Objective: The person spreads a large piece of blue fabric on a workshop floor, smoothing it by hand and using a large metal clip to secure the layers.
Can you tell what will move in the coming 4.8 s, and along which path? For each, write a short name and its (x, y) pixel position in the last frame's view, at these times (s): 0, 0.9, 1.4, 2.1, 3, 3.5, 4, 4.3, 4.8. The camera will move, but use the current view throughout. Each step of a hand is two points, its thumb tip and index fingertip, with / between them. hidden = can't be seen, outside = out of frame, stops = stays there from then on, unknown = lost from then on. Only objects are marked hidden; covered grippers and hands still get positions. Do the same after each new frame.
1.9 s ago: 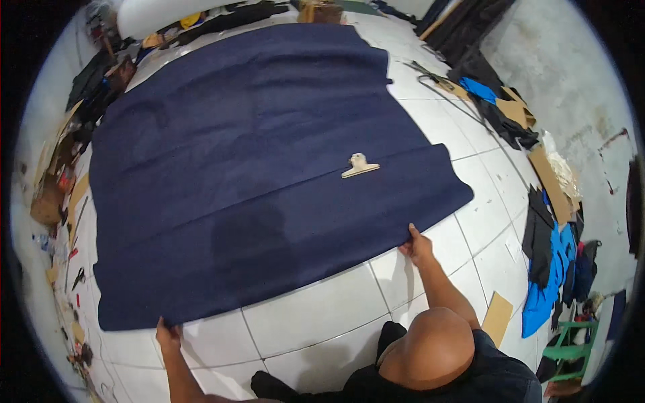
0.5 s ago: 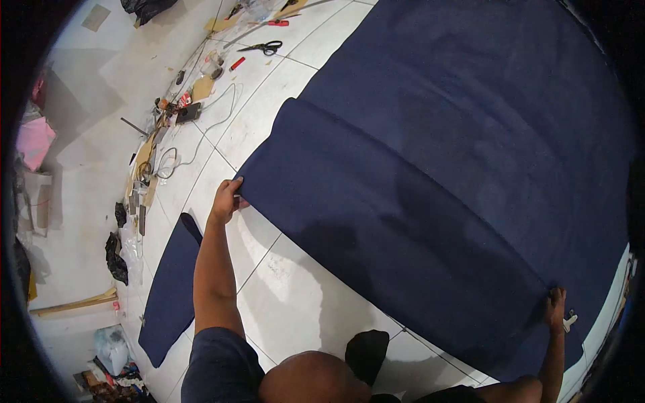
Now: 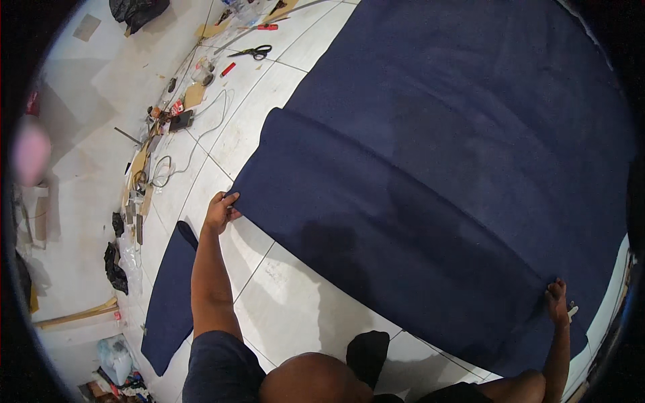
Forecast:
large navy blue fabric sheet: (453, 166) (508, 182) (567, 240) (560, 256) (567, 254) (552, 248) (554, 257) (544, 242) (507, 171)
left hand: (237, 189)/(234, 194) (288, 217)/(287, 213) (484, 215)/(485, 205) (509, 254)/(510, 238) (506, 261)/(511, 248) (504, 268)/(517, 247) (507, 274)/(522, 251) (373, 237)/(365, 213) (333, 229)/(334, 222)
right hand: (550, 290)/(551, 286) (512, 368)/(503, 366) (528, 380)/(520, 384) (533, 386)/(525, 389) (533, 388)/(526, 395) (564, 335)/(567, 339) (558, 352)/(565, 358) (510, 383)/(501, 388) (509, 369)/(509, 359)

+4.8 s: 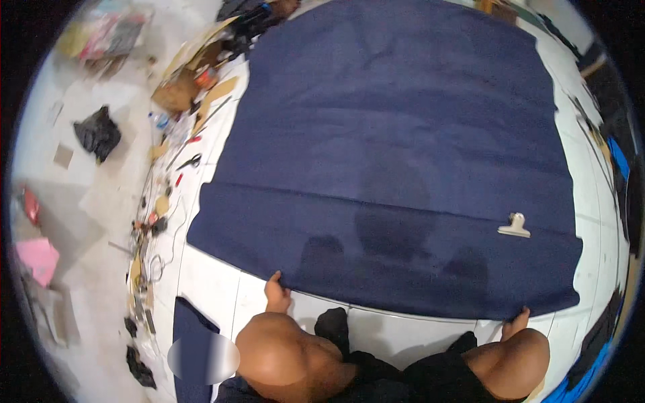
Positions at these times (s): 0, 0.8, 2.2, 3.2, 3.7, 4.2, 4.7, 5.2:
large navy blue fabric sheet: (393, 156) (369, 158) (371, 177) (435, 166) (435, 166) (435, 166) (509, 182) (496, 168)
large metal clip: (515, 227) (515, 227) (515, 227) (511, 219) (514, 207) (525, 333) (520, 342) (520, 342)
left hand: (281, 268)/(282, 265) (238, 253)/(243, 254) (206, 250)/(207, 257) (327, 257)/(318, 220) (328, 261)/(322, 222) (309, 216)/(300, 208) (540, 207)/(536, 194) (577, 233)/(575, 226)
right hand: (525, 302)/(520, 296) (554, 258)/(566, 253) (467, 213)/(461, 199) (507, 218)/(516, 202) (519, 184)/(517, 192) (533, 322)/(527, 334) (572, 294)/(570, 302) (572, 291)/(569, 299)

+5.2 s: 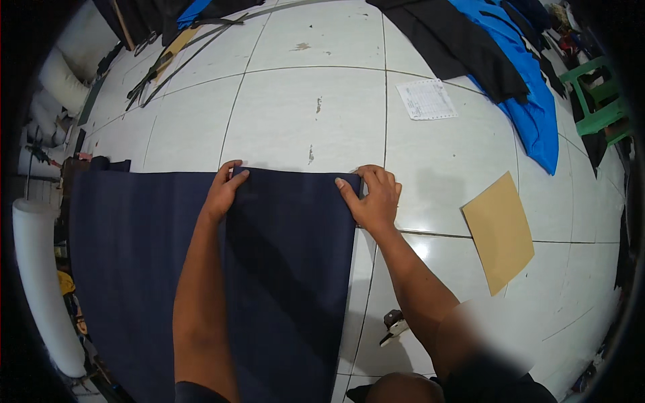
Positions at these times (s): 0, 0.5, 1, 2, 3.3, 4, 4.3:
large navy blue fabric sheet: (202, 282) (201, 286) (199, 292) (224, 379) (217, 384) outside (200, 390)
large metal clip: (394, 326) (394, 326) (394, 326) (404, 327) (361, 293) (345, 396) (196, 373)
left hand: (248, 168)/(243, 162) (248, 173)/(237, 172) (246, 231)/(219, 214) outside/(291, 393) outside outside outside
right hand: (341, 179)/(358, 173) (341, 181)/(358, 175) (343, 178)/(361, 172) (406, 320)/(411, 311) (350, 261)/(360, 263) (326, 299)/(326, 254) (190, 315)/(186, 273)

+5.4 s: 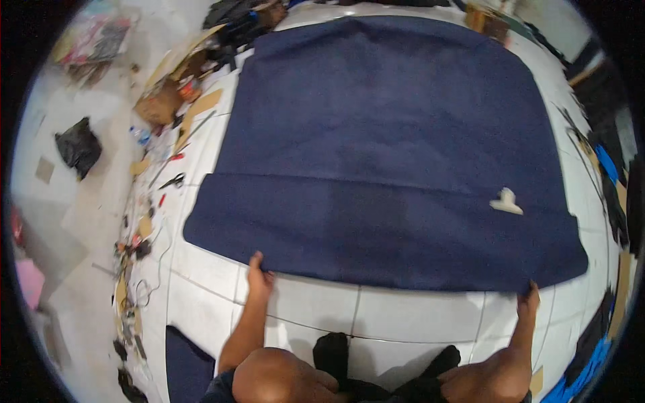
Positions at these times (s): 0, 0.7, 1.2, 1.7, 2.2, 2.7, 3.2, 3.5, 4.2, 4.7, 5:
large navy blue fabric sheet: (388, 156) (365, 182) (373, 197) (377, 185) (422, 167) (422, 167) (456, 185) (460, 189) (444, 184) (415, 176) (415, 176)
large metal clip: (506, 203) (506, 203) (506, 203) (506, 203) (506, 203) (506, 203) (506, 203) (506, 203) (506, 203) (525, 244) (546, 233)
left hand: (260, 250)/(264, 249) (197, 271)/(196, 271) (186, 271)/(192, 273) (175, 273)/(169, 274) (387, 261)/(396, 235) (397, 255)/(397, 226) (403, 231)/(400, 225) (397, 240)/(399, 230) (414, 298)/(427, 261) (421, 298)/(436, 261) (426, 299)/(441, 264)
right hand: (533, 280)/(528, 276) (522, 270)/(531, 253) (490, 241)/(491, 235) (484, 255)/(488, 238) (431, 308)/(445, 285) (549, 302)/(558, 304) (570, 300)/(565, 310) (568, 306)/(566, 316) (554, 240)/(563, 241) (502, 235)/(508, 234) (541, 224)/(533, 231)

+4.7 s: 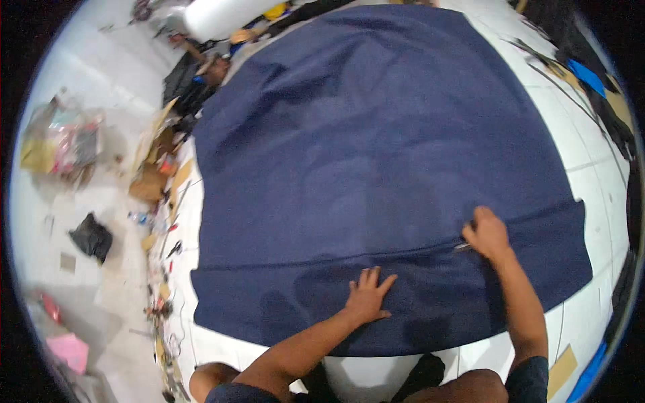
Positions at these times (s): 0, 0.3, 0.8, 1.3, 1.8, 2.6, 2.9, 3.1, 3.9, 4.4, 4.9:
large navy blue fabric sheet: (378, 181) (378, 181) (378, 181) (378, 181) (378, 181) (354, 191) (359, 211) (365, 218) (375, 166) (343, 171) (336, 212)
large metal clip: (468, 240) (496, 215) (483, 372) (482, 345) (476, 334) (498, 330) (483, 352) (512, 357) (467, 222) stops
left hand: (387, 311)/(393, 272) (394, 312)/(401, 273) (416, 319)/(430, 301) (428, 329)/(437, 297) (416, 327)/(423, 296) (256, 333)/(260, 335) (256, 344)/(260, 345) (224, 342)/(226, 335) (286, 280)/(275, 268) (247, 295)/(251, 291) (216, 320)/(220, 321)
right hand: (465, 224)/(474, 219) (506, 197)/(502, 206) (499, 368)/(490, 371) (490, 356)/(480, 362) (483, 345)/(473, 356) (525, 312)/(524, 317) (488, 357)/(512, 341) (545, 333)/(548, 320) (448, 263)/(461, 248) (525, 251)/(523, 249) (536, 239)/(542, 223)

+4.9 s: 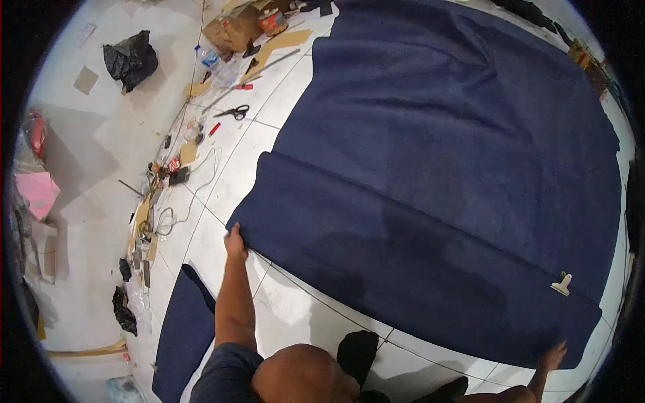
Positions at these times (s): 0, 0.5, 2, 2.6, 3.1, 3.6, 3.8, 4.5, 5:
large navy blue fabric sheet: (443, 186) (439, 185) (569, 260) (573, 260) (578, 262) (574, 246) (571, 252) (575, 259) (575, 276)
large metal clip: (562, 284) (562, 284) (562, 284) (562, 284) (562, 284) (562, 284) (562, 284) (565, 305) outside
left hand: (247, 216)/(249, 218) (245, 218)/(245, 227) (398, 247)/(406, 222) (468, 246)/(470, 234) (454, 248)/(463, 236) (457, 254)/(475, 243) (463, 258)/(480, 248) (459, 255)/(475, 246) (516, 282)/(526, 261)
right hand: (554, 347)/(565, 340) (552, 283)/(555, 273) (542, 374)/(533, 376) (555, 388)/(551, 393) (581, 343)/(590, 342) (584, 318)/(592, 317) (560, 303)/(569, 294) (578, 286)/(569, 287) outside

